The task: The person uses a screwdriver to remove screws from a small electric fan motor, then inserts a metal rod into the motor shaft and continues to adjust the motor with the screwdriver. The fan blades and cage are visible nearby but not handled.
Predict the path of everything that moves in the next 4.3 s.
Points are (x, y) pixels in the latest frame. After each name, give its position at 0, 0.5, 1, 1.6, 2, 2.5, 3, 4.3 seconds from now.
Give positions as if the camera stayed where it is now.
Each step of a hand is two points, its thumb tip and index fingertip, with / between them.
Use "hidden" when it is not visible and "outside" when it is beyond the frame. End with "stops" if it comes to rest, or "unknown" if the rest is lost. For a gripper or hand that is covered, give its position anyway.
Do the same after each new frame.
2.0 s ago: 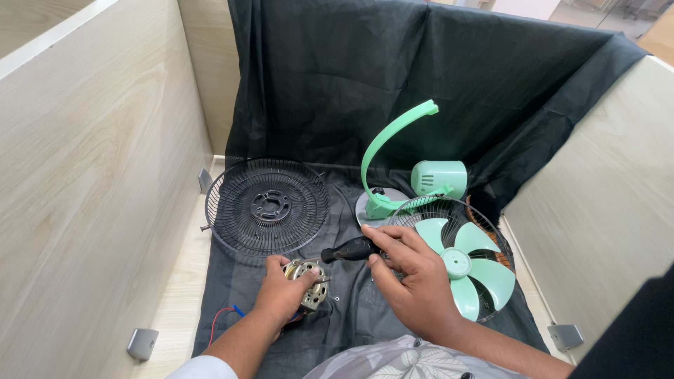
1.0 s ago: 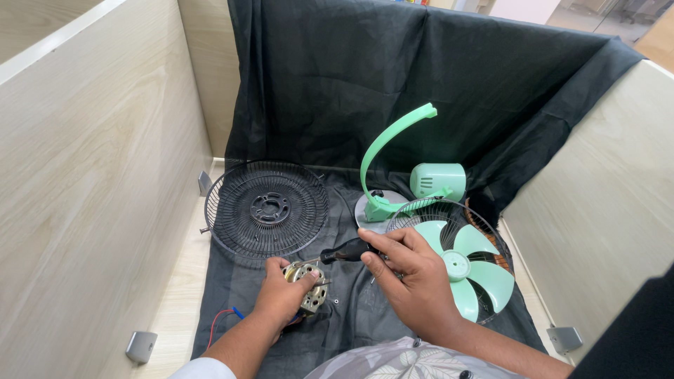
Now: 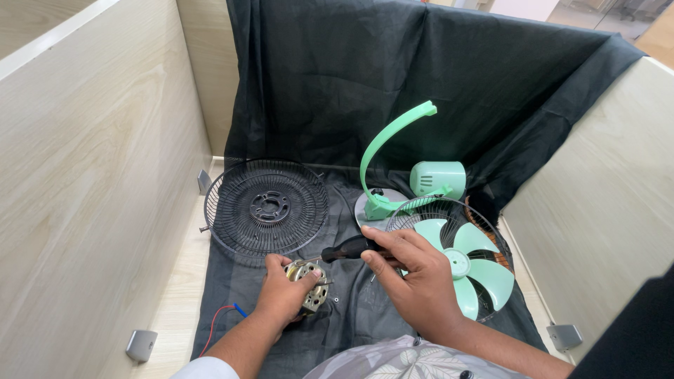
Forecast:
black-handled screwdriver: (342, 251) (343, 250) (343, 256) (355, 275) (362, 279) (370, 287) (370, 293) (375, 297)
left hand: (317, 273)/(290, 265) (318, 272)/(290, 264) (316, 272)/(289, 265) (325, 276)/(296, 260) (326, 283)/(301, 261) (330, 286)/(302, 261) (330, 288)/(307, 259) (331, 290)/(309, 261)
right hand: (367, 258)/(364, 227) (371, 258)/(365, 230) (363, 261)/(374, 245) (360, 293)/(349, 269) (366, 284)/(363, 276) (376, 305)/(370, 277) (377, 293)/(367, 291) (379, 300)/(384, 306)

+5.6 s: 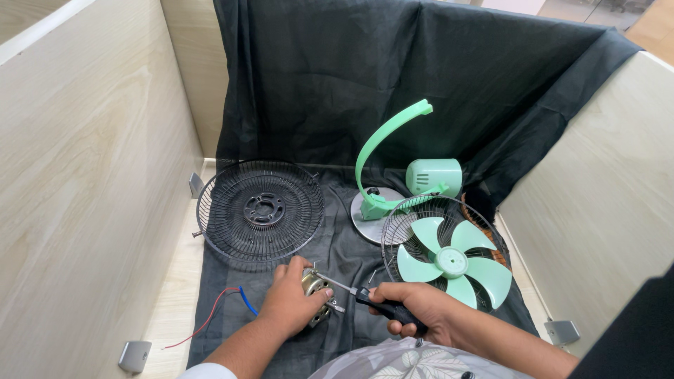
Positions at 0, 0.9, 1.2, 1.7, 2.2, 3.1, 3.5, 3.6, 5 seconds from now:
metal fan motor with wires: (314, 297) (311, 295) (312, 297) (314, 296) (312, 294) (308, 289) (296, 285) (295, 288) (269, 287)
black-handled screwdriver: (372, 300) (366, 298) (368, 303) (370, 303) (373, 311) (387, 311) stops
left hand: (328, 295)/(307, 266) (328, 293)/(303, 265) (328, 294)/(303, 265) (329, 294)/(304, 264) (330, 291)/(302, 261) (324, 278)/(282, 262) (303, 271)/(267, 284) (298, 269)/(264, 284) (258, 270)/(250, 294)
right hand: (374, 293)/(377, 305) (368, 304)/(371, 312) (368, 292)/(368, 306) (373, 294)/(365, 307) (375, 305)/(372, 321) (390, 318)/(393, 334) (396, 317)/(397, 333) (398, 318)/(398, 334) (397, 325)/(391, 324)

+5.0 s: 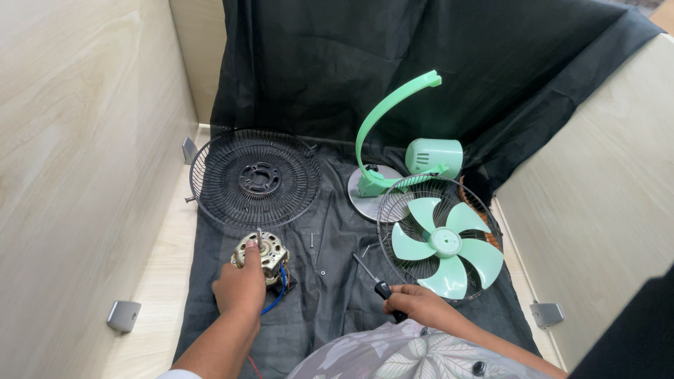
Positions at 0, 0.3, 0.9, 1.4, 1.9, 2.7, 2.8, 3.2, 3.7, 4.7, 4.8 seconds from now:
black-handled screwdriver: (383, 291) (388, 286) (395, 285) (397, 283) (399, 285) (393, 287) (390, 288) (381, 282) stops
left hand: (251, 241)/(242, 265) (258, 245)/(230, 248) (337, 258)/(341, 244) (330, 280)/(332, 281) (324, 259)/(331, 252) (324, 273)/(333, 267) (321, 276)/(332, 269) (323, 290)/(328, 275) (325, 299)/(331, 284) (332, 282)/(338, 283) (332, 282)/(336, 283)
right hand: (388, 302)/(382, 302) (393, 299)/(387, 296) (396, 298)/(391, 295) (396, 297)/(392, 291) (397, 301)/(392, 296) (384, 322)/(383, 279) (379, 320)/(379, 285) (379, 314)/(368, 293) (382, 316)/(368, 296) stops

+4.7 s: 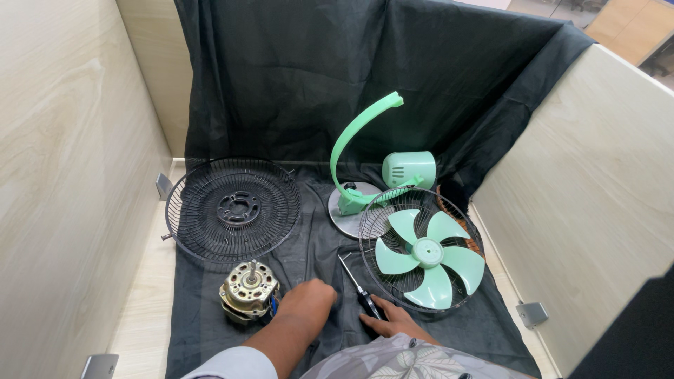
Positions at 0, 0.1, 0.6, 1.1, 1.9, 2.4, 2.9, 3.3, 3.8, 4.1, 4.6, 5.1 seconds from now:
metal fan motor with wires: (250, 292) (250, 292) (250, 292) (250, 292) (250, 292) (250, 292) (250, 292) (255, 306) (267, 306) (289, 277) (303, 249) (308, 257)
black-handled screwdriver: (364, 299) (363, 301) (348, 335) stops
long silver screw: hidden hidden hidden hidden (338, 283) hidden hidden hidden (331, 290) (337, 264) (336, 232) (343, 241)
left hand: (319, 306)/(326, 306) (320, 306)/(324, 307) (328, 307)/(336, 297) (339, 285)/(326, 263) (322, 278)/(321, 272) (281, 245)/(246, 231) (265, 279)/(247, 296) (274, 301)/(251, 312) (277, 315)/(265, 309) (300, 279)/(304, 269) (316, 255)/(304, 233) (324, 274)/(302, 236)
right hand: (376, 335)/(360, 317) (377, 338)/(361, 318) (367, 335)/(359, 319) (347, 294)/(326, 275) (350, 285)/(342, 283) (353, 298)/(340, 287) (340, 293)/(327, 290) (341, 288)/(330, 286) (338, 287)/(334, 282) (349, 269)/(341, 261) (348, 238)/(341, 229) (351, 246)/(345, 238)

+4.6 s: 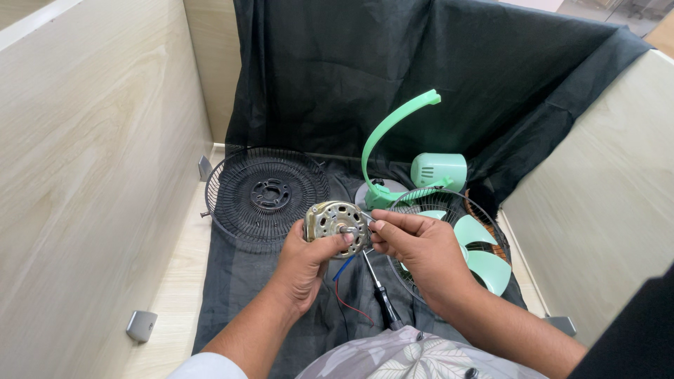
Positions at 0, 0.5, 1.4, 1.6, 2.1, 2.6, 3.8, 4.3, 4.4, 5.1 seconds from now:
metal fan motor with wires: (336, 230) (341, 237) (345, 238) (346, 239) (351, 242) (366, 246) (357, 294) (351, 288) stops
left hand: (347, 237)/(335, 216) (353, 256)/(333, 219) (358, 266)/(337, 222) (359, 270)/(339, 225) (359, 271)/(342, 228) (375, 277)/(345, 223) (332, 266)/(328, 260) (332, 267)/(328, 261) (330, 267)/(330, 259) (343, 267)/(343, 265)
right hand: (380, 224)/(372, 215) (381, 233)/(375, 226) (379, 241)/(374, 233) (380, 241)/(375, 234) (382, 236)/(367, 244) (395, 234)/(361, 237) (364, 290)/(359, 274) (357, 288)/(353, 272) stops

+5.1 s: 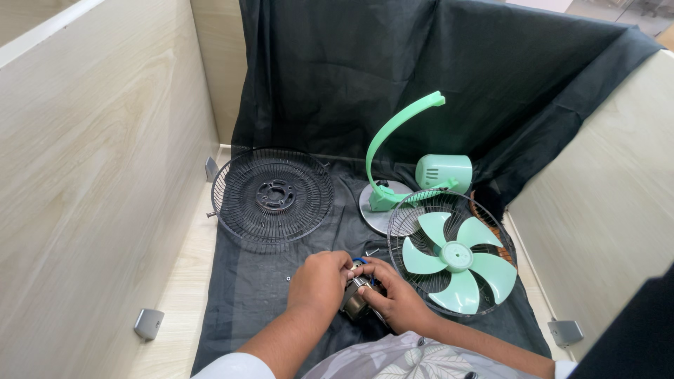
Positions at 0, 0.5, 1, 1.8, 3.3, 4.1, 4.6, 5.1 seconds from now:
metal fan motor with wires: (359, 292) (360, 290) (359, 291) (356, 293) (356, 288) (357, 285) (334, 268) (327, 270)
left hand: (347, 270)/(347, 267) (348, 270)/(341, 270) (345, 277)/(342, 277) (340, 279)/(340, 280) (365, 284)/(342, 274) (358, 302)/(345, 272) (344, 277)/(318, 260) (339, 273)/(311, 261)
right hand: (363, 292)/(355, 275) (360, 291)/(356, 270) (356, 294)/(352, 274) (356, 299)/(353, 280) (360, 291)/(354, 273) (360, 296)/(355, 270) (379, 291)/(385, 270) (412, 308)/(413, 275)

